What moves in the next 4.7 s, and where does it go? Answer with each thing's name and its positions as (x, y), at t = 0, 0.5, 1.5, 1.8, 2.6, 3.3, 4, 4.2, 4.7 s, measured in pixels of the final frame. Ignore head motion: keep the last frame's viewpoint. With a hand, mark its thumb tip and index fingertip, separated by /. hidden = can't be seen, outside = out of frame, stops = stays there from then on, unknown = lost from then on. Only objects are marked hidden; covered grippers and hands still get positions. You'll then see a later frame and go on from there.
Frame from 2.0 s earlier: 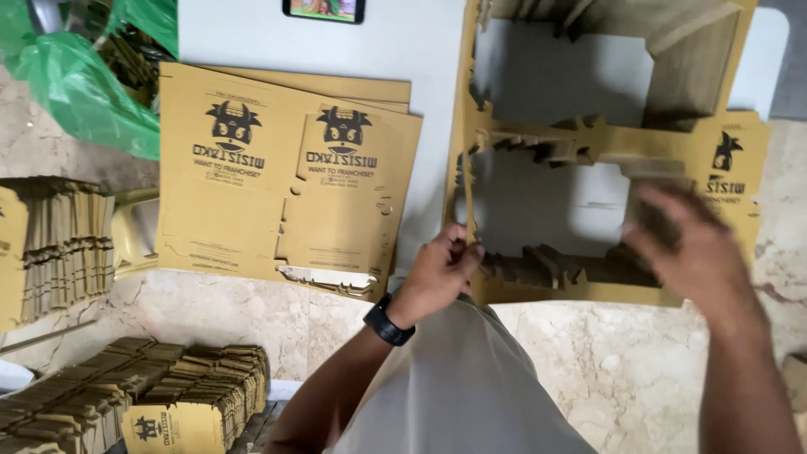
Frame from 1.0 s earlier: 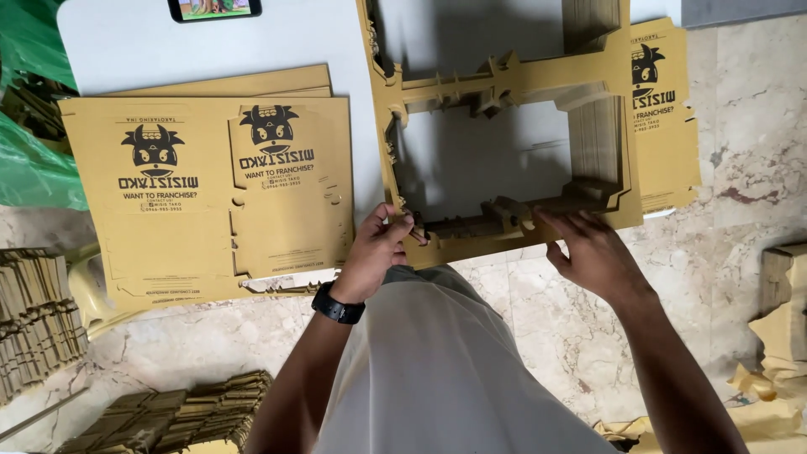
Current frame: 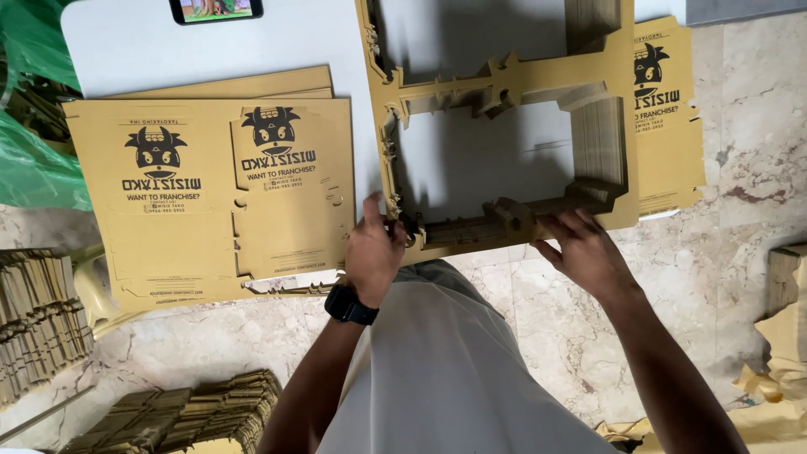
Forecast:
bunch of printed die-cut cardboard sheets: (221, 199) (221, 199) (221, 199) (221, 199) (221, 199) (225, 199) (272, 196) (276, 188) (267, 200)
left hand: (396, 227)/(380, 203) (445, 258)/(441, 228) (434, 251)/(448, 234) (434, 247)/(451, 236) (438, 251)/(447, 246) (331, 309)/(326, 284) (117, 279)/(92, 272) (81, 218)/(26, 189) (102, 188)/(65, 172)
right hand: (533, 237)/(540, 222) (535, 235)/(535, 214) (597, 90)/(595, 40) (601, 82)/(596, 46) (586, 85)/(595, 42) (609, 153)/(624, 158) (264, 209)/(273, 188) (228, 158)/(241, 155) (209, 142)/(231, 148)

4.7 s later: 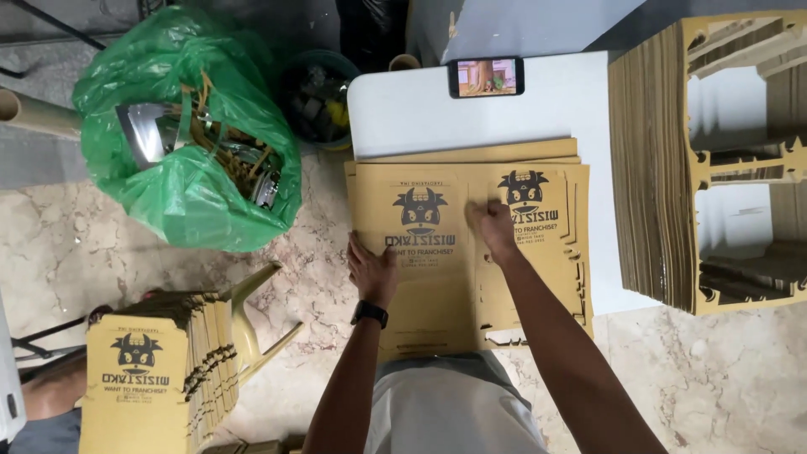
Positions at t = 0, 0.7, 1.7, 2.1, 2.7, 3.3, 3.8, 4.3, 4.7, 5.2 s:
bunch of printed die-cut cardboard sheets: (469, 256) (464, 260) (455, 253) (449, 252) (454, 252) (453, 251) (459, 252) (465, 250) stops
left hand: (394, 249)/(350, 232) (386, 267)/(350, 252) (379, 310)/(343, 301) (383, 343)/(356, 333) (375, 340)/(358, 338) (373, 335)/(358, 340) (377, 337)/(361, 338) (373, 340)/(360, 335) stops
right hand: (471, 207)/(475, 211) (468, 228)/(479, 200) (587, 266)/(575, 236) (582, 269)/(572, 239) (595, 273)/(583, 248) (582, 270)/(574, 243) (590, 272)/(581, 246) (625, 282)/(609, 250) (592, 284)/(578, 260) (602, 283)/(587, 256)

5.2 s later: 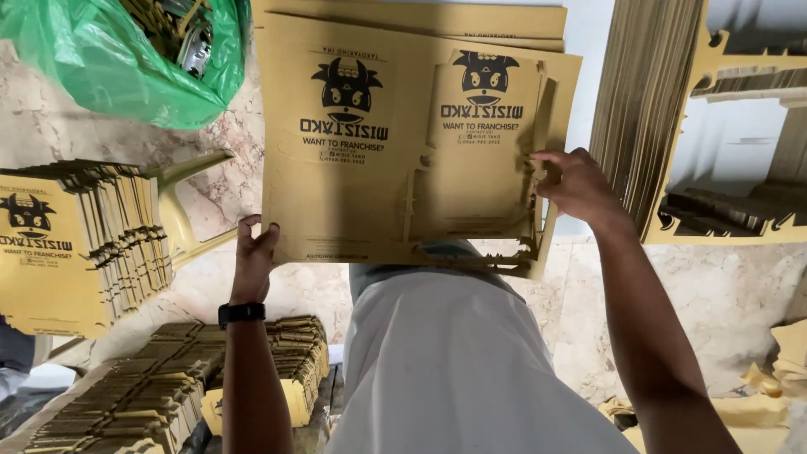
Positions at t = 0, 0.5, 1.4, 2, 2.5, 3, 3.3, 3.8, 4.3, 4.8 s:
bunch of printed die-cut cardboard sheets: (414, 146) (411, 155) (403, 165) (408, 166) (413, 159) (411, 160) (414, 156) (416, 152) (419, 154) (413, 151)
left hand: (274, 227)/(267, 219) (259, 226)/(254, 219) (262, 260)/(254, 250) (255, 259)/(247, 251) (270, 264)/(258, 252) (293, 246)/(278, 235) (317, 273)/(276, 229) (318, 272)/(290, 244) (299, 254)/(287, 245) (285, 250)/(280, 244)
right hand: (541, 189)/(535, 156) (539, 195)/(536, 166) (522, 193)/(517, 151) (547, 187)/(540, 146) (562, 174)/(552, 144) (532, 168)/(526, 134) (536, 167)/(530, 139) (551, 168)/(535, 126) (542, 166)/(547, 131) (534, 170)/(558, 132)

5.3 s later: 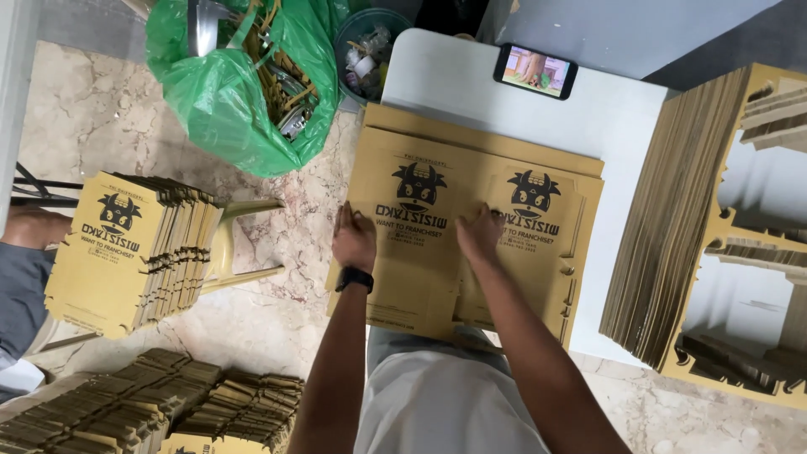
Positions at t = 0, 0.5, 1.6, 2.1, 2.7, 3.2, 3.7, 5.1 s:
left hand: (359, 217)/(349, 205) (356, 220)/(349, 205) (463, 202)/(410, 155) (464, 201)/(411, 154) (460, 195)/(411, 153) (461, 186)/(411, 153) stops
right hand: (456, 220)/(476, 205) (466, 206)/(478, 203) (476, 212)/(481, 210) (477, 212)/(483, 210) (471, 189)/(481, 207) (469, 199)/(478, 213) (465, 199)/(474, 217) (472, 196)/(482, 214)

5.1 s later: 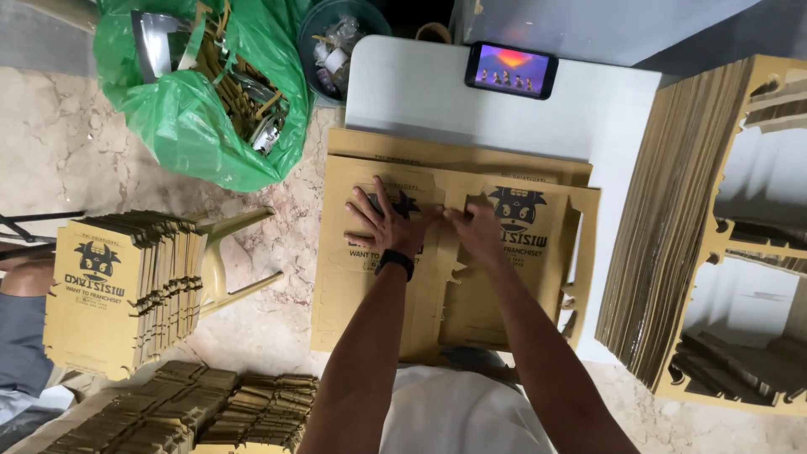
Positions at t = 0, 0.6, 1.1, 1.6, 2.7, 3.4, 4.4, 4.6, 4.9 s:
bunch of printed die-cut cardboard sheets: (449, 262) (445, 260) (443, 263) (440, 265) (428, 260) stops
left hand: (438, 207)/(372, 178) (341, 205)/(321, 191) (325, 202)/(321, 192) (339, 198)/(331, 191) (335, 192)/(326, 183) (342, 185)/(331, 181) (347, 179)/(331, 192) (339, 179)/(326, 167) (354, 165)/(367, 147)
right hand: (450, 211)/(462, 227) (423, 195)/(462, 192) (432, 190)/(460, 191) (431, 199)/(460, 201) (335, 214)/(340, 225) (343, 202)/(343, 222) (351, 174)/(347, 210) (353, 177)/(346, 208) (369, 170)/(354, 205)

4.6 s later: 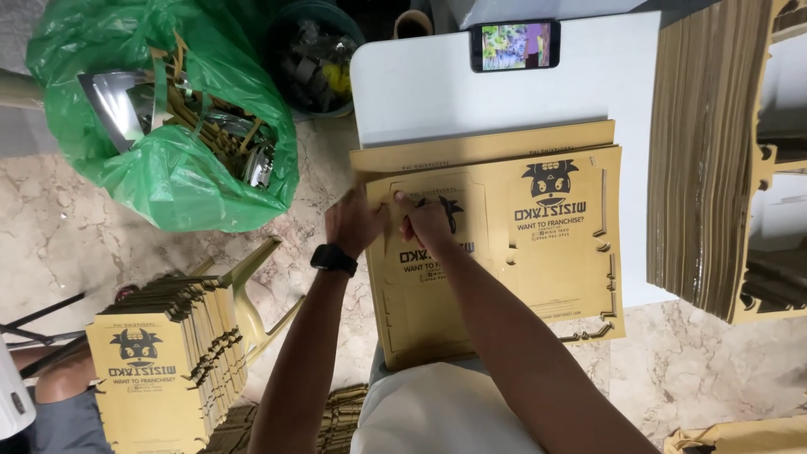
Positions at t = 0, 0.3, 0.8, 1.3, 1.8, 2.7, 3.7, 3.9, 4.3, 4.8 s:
left hand: (390, 203)/(372, 193) (398, 183)/(401, 161) (414, 176)/(416, 168) (410, 195)/(418, 183) (389, 199)/(381, 186) (384, 205)/(357, 180) (384, 207)/(371, 204) (387, 211)/(375, 204) (381, 181)/(373, 197) (371, 188)/(385, 204)
right hand: (397, 195)/(399, 228) (413, 185)/(404, 222) (410, 181)/(406, 212) (411, 189)/(411, 208) (393, 189)/(400, 213) (386, 207)/(396, 221) (385, 210)/(404, 227) (385, 200)/(400, 223) (385, 202)/(398, 222) (400, 203)/(406, 217)

